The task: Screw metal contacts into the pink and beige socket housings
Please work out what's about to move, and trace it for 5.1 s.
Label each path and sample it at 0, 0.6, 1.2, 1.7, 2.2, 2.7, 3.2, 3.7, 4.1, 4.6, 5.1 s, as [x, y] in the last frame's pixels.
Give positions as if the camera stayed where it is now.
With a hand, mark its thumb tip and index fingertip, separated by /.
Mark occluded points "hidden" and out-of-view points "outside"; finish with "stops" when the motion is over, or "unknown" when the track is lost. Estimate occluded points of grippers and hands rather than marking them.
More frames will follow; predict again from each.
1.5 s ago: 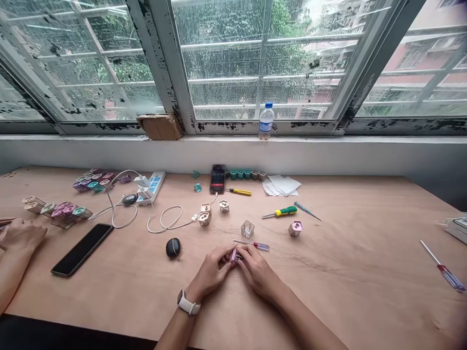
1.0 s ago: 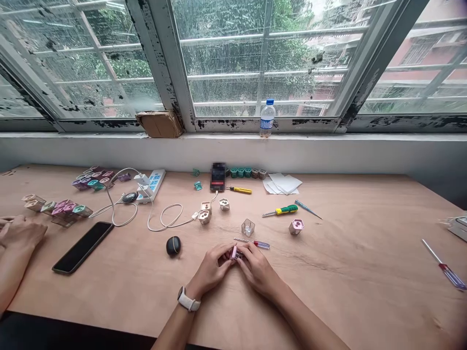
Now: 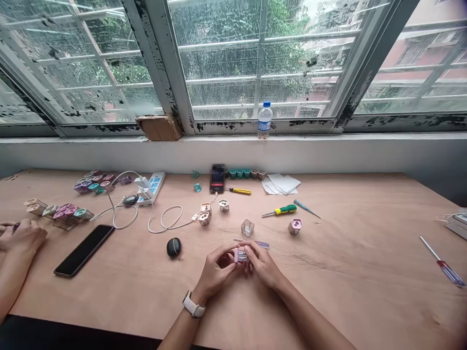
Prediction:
pink socket insert: [240, 255] [239, 256] [238, 228] [246, 225] [246, 226] [248, 226] [247, 226] [245, 226] [243, 229] [240, 229] [239, 228]
left hand: [240, 262]/[239, 245] [240, 263]/[240, 245] [240, 234]/[245, 220] [252, 227]/[251, 214] [253, 228]/[248, 216] [251, 230]/[254, 217] [250, 235]/[257, 221] [248, 235]/[257, 221] [245, 236]/[249, 218] [241, 236]/[242, 222] [241, 237]/[243, 222]
right hand: [245, 246]/[238, 246] [240, 252]/[236, 247] [262, 236]/[254, 239] [265, 235]/[257, 239] [264, 236]/[257, 240] [263, 236]/[256, 241] [264, 235]/[257, 240] [272, 230]/[265, 234] [297, 225]/[296, 223] [296, 224]/[297, 218] [290, 226]/[293, 218]

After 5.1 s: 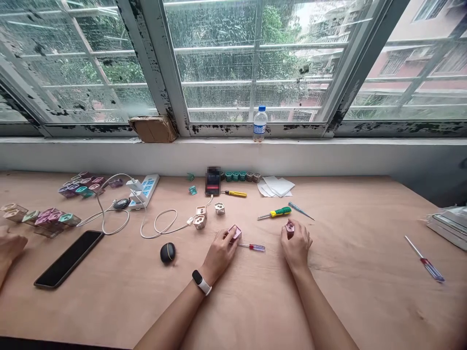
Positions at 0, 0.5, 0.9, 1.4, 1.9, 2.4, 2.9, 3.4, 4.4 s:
pink socket insert: [235, 231] [215, 218] stops
clear socket housing: [237, 238] [216, 223] stops
pink socket insert: [290, 227] [262, 239] [243, 256] [244, 262] [245, 262] [238, 262] [232, 257] [225, 260] [233, 248]
clear socket housing: [289, 232] [257, 245] [235, 255] [237, 264] [243, 263] [243, 259] [242, 254] [251, 253] [275, 235]
left hand: [237, 240]/[239, 225] [228, 238]/[225, 222] [238, 264]/[238, 249] [241, 269]/[244, 262] [241, 271]/[244, 268] [237, 266]/[240, 267] [230, 259]/[230, 253] [229, 260]/[225, 257] [238, 253]/[229, 248]
right hand: [285, 228]/[287, 220] [258, 240]/[258, 228] [242, 259]/[236, 247] [241, 264]/[235, 251] [239, 263]/[235, 254] [237, 260]/[237, 259] [240, 259]/[237, 247] [246, 257]/[243, 242] [236, 257]/[235, 238]

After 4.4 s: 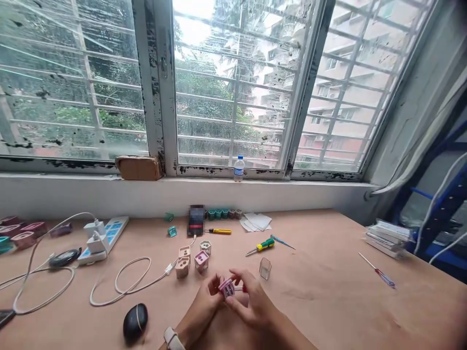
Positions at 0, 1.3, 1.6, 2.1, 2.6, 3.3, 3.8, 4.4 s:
pink socket insert: [227, 288] [215, 271] [213, 271] [214, 276] [214, 276] [215, 278] [215, 277] [218, 280]
red and purple handled screwdriver: [239, 288] [243, 288] [246, 276] [243, 277] [242, 277] [241, 278] [241, 278] [243, 284]
left hand: [234, 292]/[222, 290] [219, 270]/[217, 260] [218, 271]/[215, 259] [222, 278]/[218, 263] [223, 280]/[217, 263] [222, 281]/[217, 264] [223, 283]/[219, 265] [224, 284]/[223, 266]
right hand: [231, 301]/[229, 273] [245, 290]/[244, 289] [250, 282]/[248, 285] [248, 281]/[244, 279] stops

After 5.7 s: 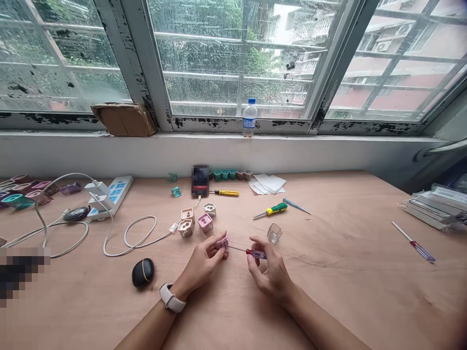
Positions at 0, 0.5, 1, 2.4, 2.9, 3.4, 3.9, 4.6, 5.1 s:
right hand: [250, 255]/[249, 240] [251, 252]/[249, 242] [251, 250]/[249, 242] [255, 248]/[254, 243] [256, 247]/[254, 242] [252, 251]/[251, 253] stops

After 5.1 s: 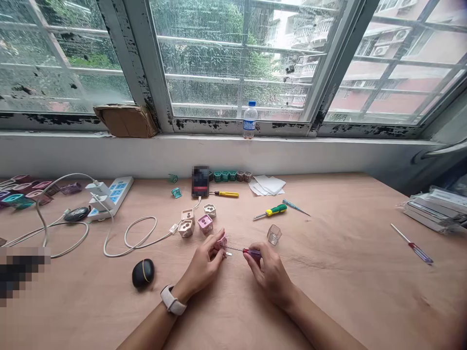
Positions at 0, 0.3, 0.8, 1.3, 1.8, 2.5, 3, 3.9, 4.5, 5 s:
left hand: [225, 249]/[227, 227] [226, 250]/[228, 228] [226, 250]/[228, 228] [227, 250]/[228, 228] [227, 250]/[229, 228] [227, 251]/[228, 228] [228, 250]/[227, 228] [225, 244]/[222, 231] [217, 237]/[218, 233] [219, 238]/[223, 238]
right hand: [247, 255]/[249, 256] [249, 256]/[247, 250] [248, 257]/[247, 244] [248, 254]/[247, 245] [249, 252]/[247, 245] [250, 252]/[248, 247] [253, 250]/[250, 247] [251, 253]/[246, 249] [246, 257]/[239, 255] [243, 258]/[239, 260]

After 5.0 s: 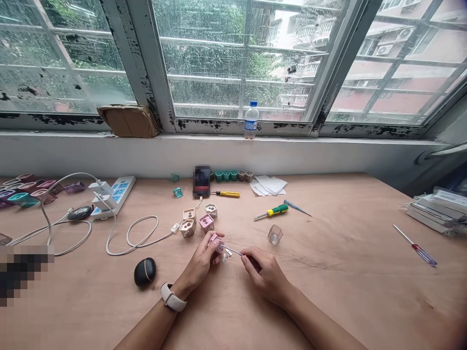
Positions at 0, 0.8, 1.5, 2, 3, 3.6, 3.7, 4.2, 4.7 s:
pink socket insert: [217, 243] [214, 246] [216, 251] [206, 244] [210, 249] stops
red and purple handled screwdriver: [243, 256] [239, 261] [240, 263] [245, 255] [248, 250] [250, 248] stops
left hand: [220, 237]/[223, 237] [220, 238]/[220, 248] [215, 235]/[218, 248] [222, 241]/[214, 242] [220, 246]/[217, 249] [221, 249]/[215, 248] [219, 248]/[215, 247] [216, 247]/[215, 247] [221, 249]/[218, 250]
right hand: [244, 258]/[239, 259] [240, 264]/[236, 267] [240, 266]/[239, 274] [245, 257]/[244, 265] [250, 250]/[249, 260] [250, 249]/[249, 256] [251, 249]/[249, 252] [253, 248]/[252, 246] [251, 249]/[249, 246]

